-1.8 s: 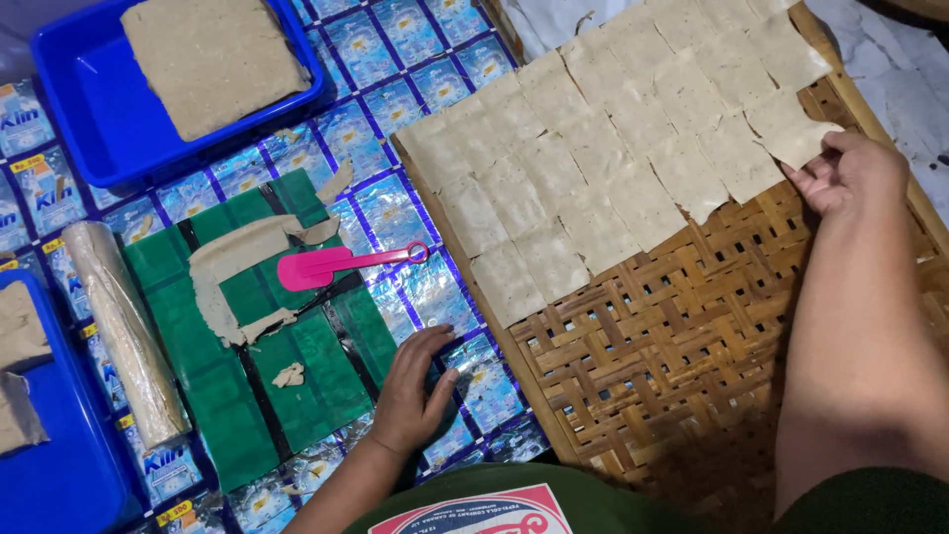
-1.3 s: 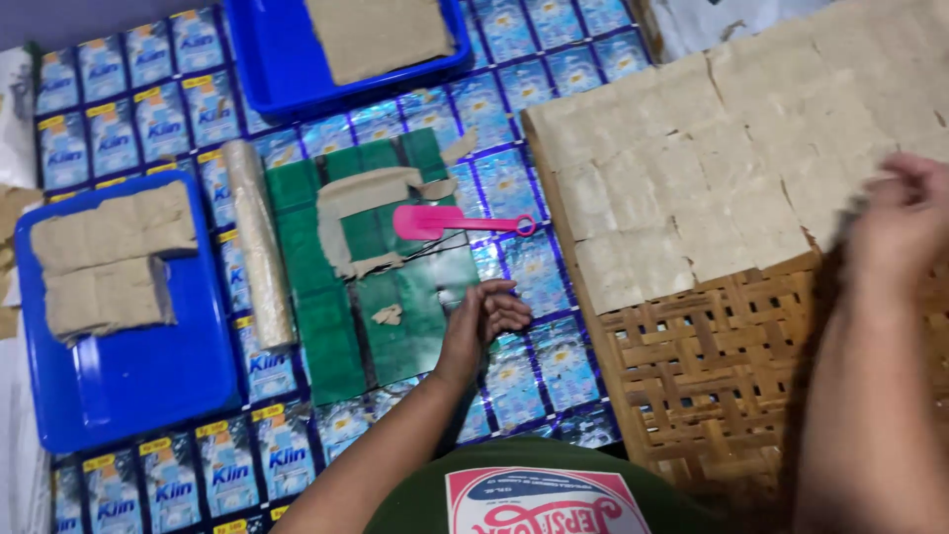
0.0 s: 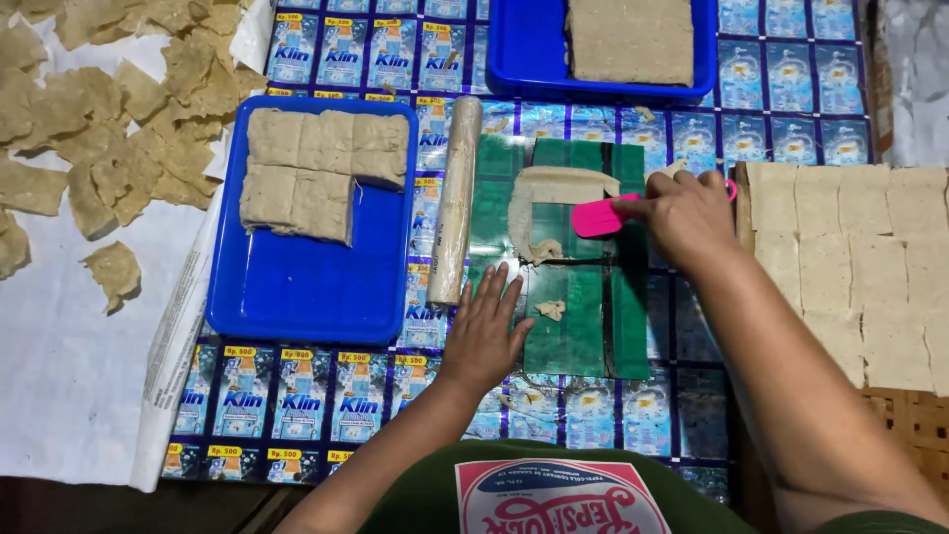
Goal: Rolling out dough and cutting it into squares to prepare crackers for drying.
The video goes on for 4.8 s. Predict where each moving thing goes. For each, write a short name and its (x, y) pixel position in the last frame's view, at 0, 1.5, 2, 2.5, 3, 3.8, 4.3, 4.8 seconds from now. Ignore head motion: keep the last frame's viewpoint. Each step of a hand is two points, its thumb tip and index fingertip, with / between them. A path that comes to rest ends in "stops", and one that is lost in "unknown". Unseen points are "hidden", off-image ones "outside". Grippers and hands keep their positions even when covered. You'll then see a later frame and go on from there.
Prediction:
pink plastic spatula: (635, 209) (555, 219) (695, 177) (707, 176) (635, 200) (609, 201) (569, 186) (651, 227)
piece of dough with trimmings: (549, 190) (557, 184) (576, 181) (576, 181) (579, 184) (583, 180) (590, 182) (603, 189)
left hand: (534, 320)/(519, 279) (522, 308)/(522, 278) (521, 305)/(523, 280) (541, 259)/(549, 242) (559, 225)/(554, 209) (528, 200)/(534, 160) (539, 192)/(535, 169) (576, 206)/(601, 172)
right hand: (642, 209)/(621, 211) (575, 239)/(551, 224) (698, 206)/(708, 203) (698, 208)/(702, 194) (619, 242)/(625, 214) (600, 222)/(608, 225) (559, 209)/(568, 215) (632, 256)/(643, 237)

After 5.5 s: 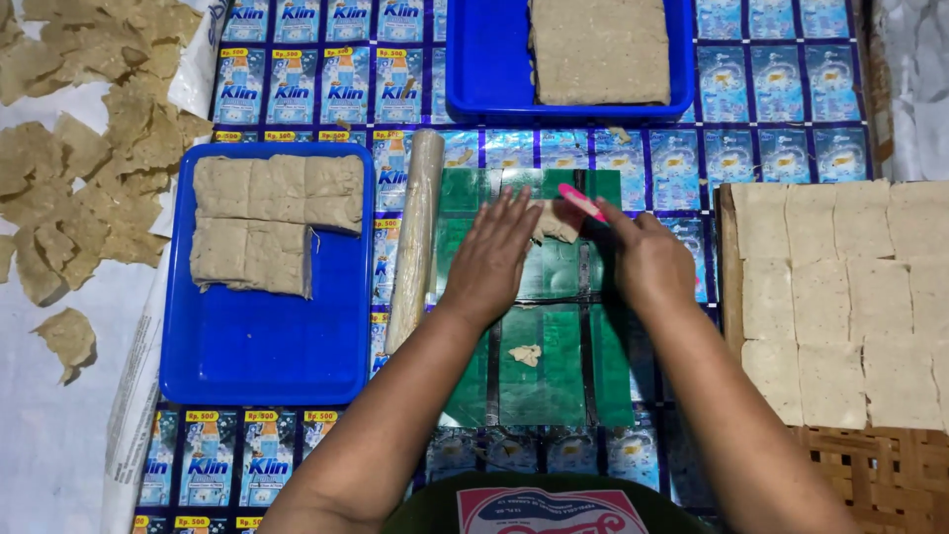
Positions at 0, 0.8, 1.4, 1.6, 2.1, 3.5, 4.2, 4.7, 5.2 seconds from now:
pink plastic spatula: (596, 212) (630, 197) (590, 228) (573, 219) (547, 229) (661, 242) (647, 278) stops
plastic-wrapped rolling pin: (414, 240) (414, 240) (414, 240) (414, 240) (414, 240) (406, 270) (522, 221) (513, 238) (515, 274)
piece of dough with trimmings: (552, 221) (543, 216) (541, 228) (526, 224) (542, 229) (549, 218) hidden hidden (517, 251)
left hand: (525, 240)/(543, 204) (495, 208)/(520, 188) (499, 231)/(521, 225) (483, 237)/(515, 230) (488, 229)/(496, 190) (385, 316)/(385, 249) (482, 174)/(477, 189) (474, 199)/(465, 169) (480, 277)/(471, 239)
right hand: (623, 242)/(603, 204) (642, 204)/(639, 199) (614, 229)/(583, 223) (585, 238)/(568, 211) (569, 260)/(547, 231) (675, 218)/(666, 203) (557, 184)/(572, 199) (548, 204)/(557, 154) (545, 280)/(571, 228)

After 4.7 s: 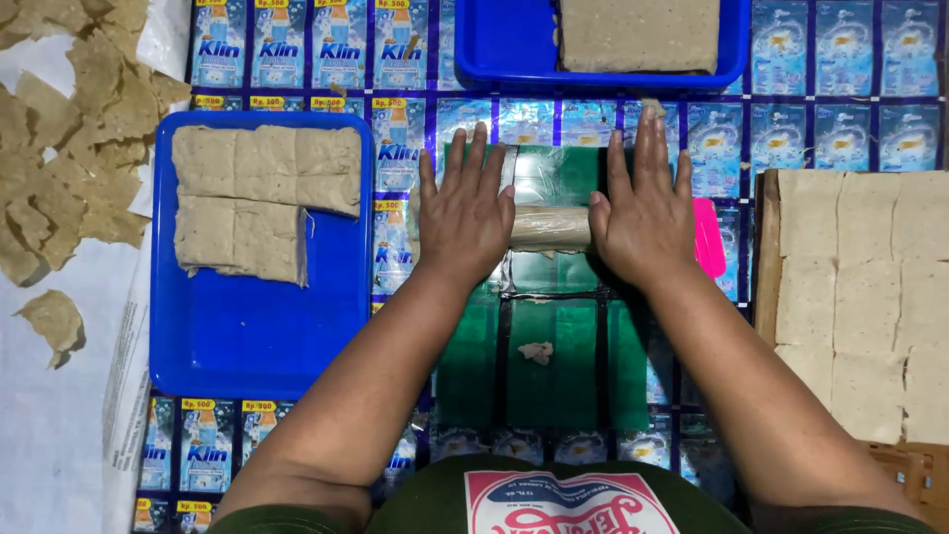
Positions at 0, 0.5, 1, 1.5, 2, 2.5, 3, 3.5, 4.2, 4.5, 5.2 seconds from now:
pink plastic spatula: (712, 260) (712, 260) (712, 260) (712, 260) (712, 260) (712, 260) (712, 260) (712, 260) (744, 300) (755, 328) (615, 396)
plastic-wrapped rolling pin: (549, 228) (545, 285) (550, 285) (556, 231) (540, 292) (539, 292) (543, 234) (540, 305) (456, 264) (461, 269) (461, 271)
piece of dough with trimmings: hidden (553, 246) (556, 247) (557, 266) (552, 244) (551, 245) (554, 272) (561, 252) (571, 243) stops
left hand: (508, 186)/(500, 147) (508, 280)/(501, 234) (513, 265)/(498, 220) (503, 158)/(474, 102) (489, 278)/(478, 236) (499, 284)/(474, 234) (489, 162)/(457, 109) (495, 305)/(487, 256) (473, 335)/(426, 284) (473, 341)/(447, 301) (478, 342)/(453, 306)
right hand: (596, 196)/(613, 134) (583, 285)/(621, 228) (592, 269)/(627, 218) (610, 157)/(633, 100) (591, 277)/(622, 227) (582, 277)/(619, 227) (588, 148)/(616, 94) (578, 306)/(620, 251) (712, 301)/(748, 286) (726, 321)/(761, 311) (619, 365)/(635, 355)

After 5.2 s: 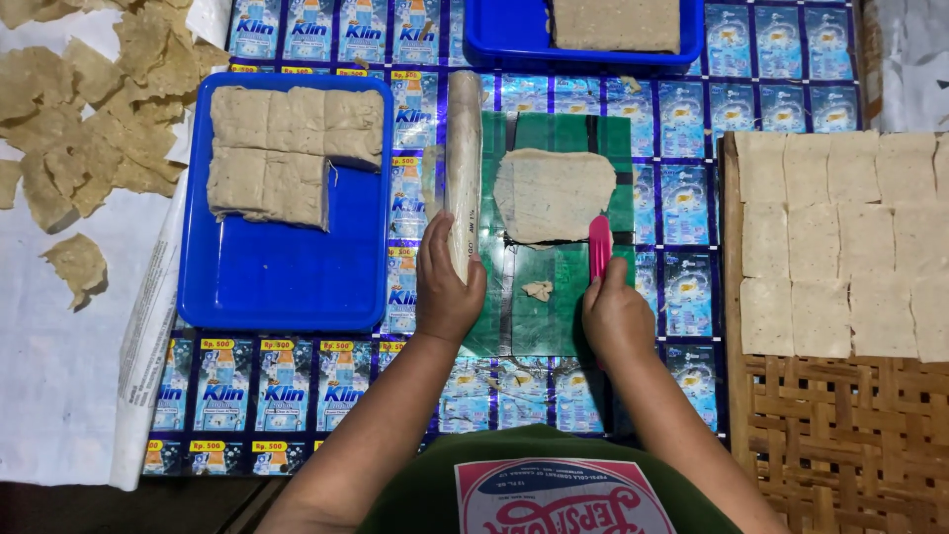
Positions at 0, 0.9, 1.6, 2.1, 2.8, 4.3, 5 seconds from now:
pink plastic spatula: (599, 264) (598, 201) (520, 258) (513, 236) (558, 146) (621, 216) (625, 186)
right hand: (597, 282)/(610, 275) (594, 219)/(607, 213) (521, 277)/(536, 262) (515, 259)/(528, 246) (554, 167)/(567, 152) (643, 218)/(639, 217) (642, 201)/(639, 194)

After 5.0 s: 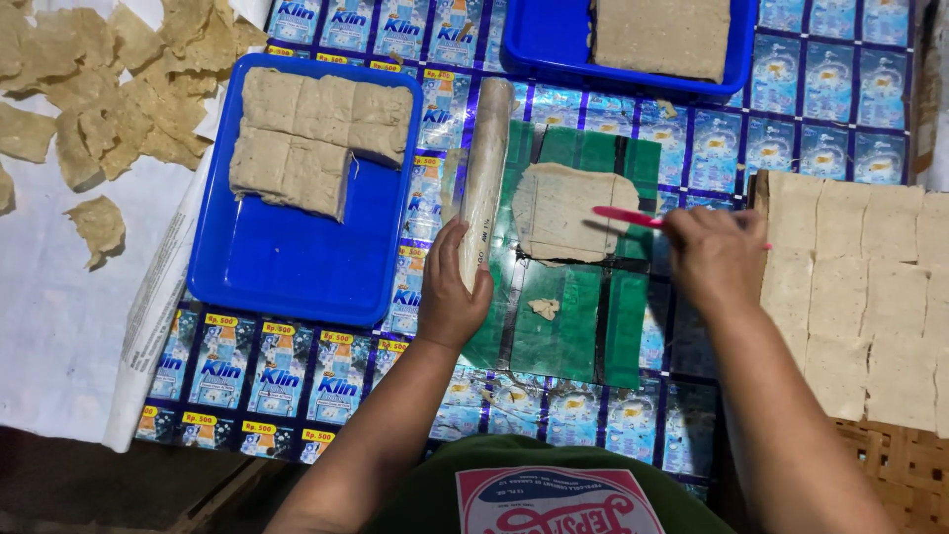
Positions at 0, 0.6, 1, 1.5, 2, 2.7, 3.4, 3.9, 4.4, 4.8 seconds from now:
pink plastic spatula: (655, 223) (687, 209) (668, 205) (617, 197) (571, 162) (653, 277) (689, 259) (652, 306) (635, 314) (623, 310)
plastic-wrapped rolling pin: (482, 185) (488, 184) (487, 183) (479, 186) (473, 186) (481, 185) (484, 206) stops
left hand: (483, 267)/(467, 226) (483, 268)/(464, 224) (482, 268)/(463, 224) (478, 267)/(464, 227) (475, 269)/(463, 228) (477, 266)/(489, 238) stops
right hand: (670, 239)/(669, 232) (703, 218)/(706, 215) (679, 208)/(684, 210) (629, 206)/(634, 202) (583, 175)/(589, 170) (656, 299)/(639, 270) (694, 254)/(696, 264) (657, 304)/(662, 319) (638, 313)/(638, 325) (628, 313)/(630, 324)

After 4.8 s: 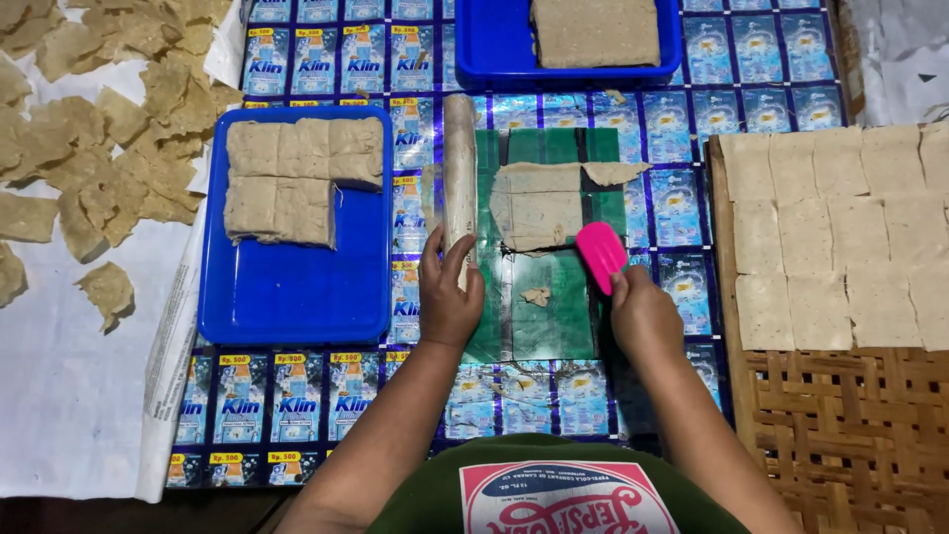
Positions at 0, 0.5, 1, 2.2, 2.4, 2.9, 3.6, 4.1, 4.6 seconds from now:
pink plastic spatula: (612, 277) (600, 274) (567, 270) (635, 263) (620, 238) (639, 227) (658, 227) stops
piece of dough with trimmings: (538, 205) (538, 205) (539, 205) (545, 185) stops
thin dough square: (546, 215) (546, 215) (546, 215) (546, 215) (565, 220) (501, 201) (642, 303) (937, 450) outside
left hand: (472, 266)/(477, 236) (475, 266)/(479, 237) (476, 267)/(480, 238) (572, 276)/(548, 219) (575, 251)/(558, 217) (503, 188)/(497, 184) (627, 281)/(622, 276) (843, 428)/(836, 406) (915, 515)/(934, 478)
right hand: (617, 278)/(621, 290) (604, 284)/(611, 290) (568, 283)/(575, 289) (635, 268)/(622, 263) (613, 236)/(613, 239) (618, 263)/(618, 230) (708, 308)/(681, 303) outside outside

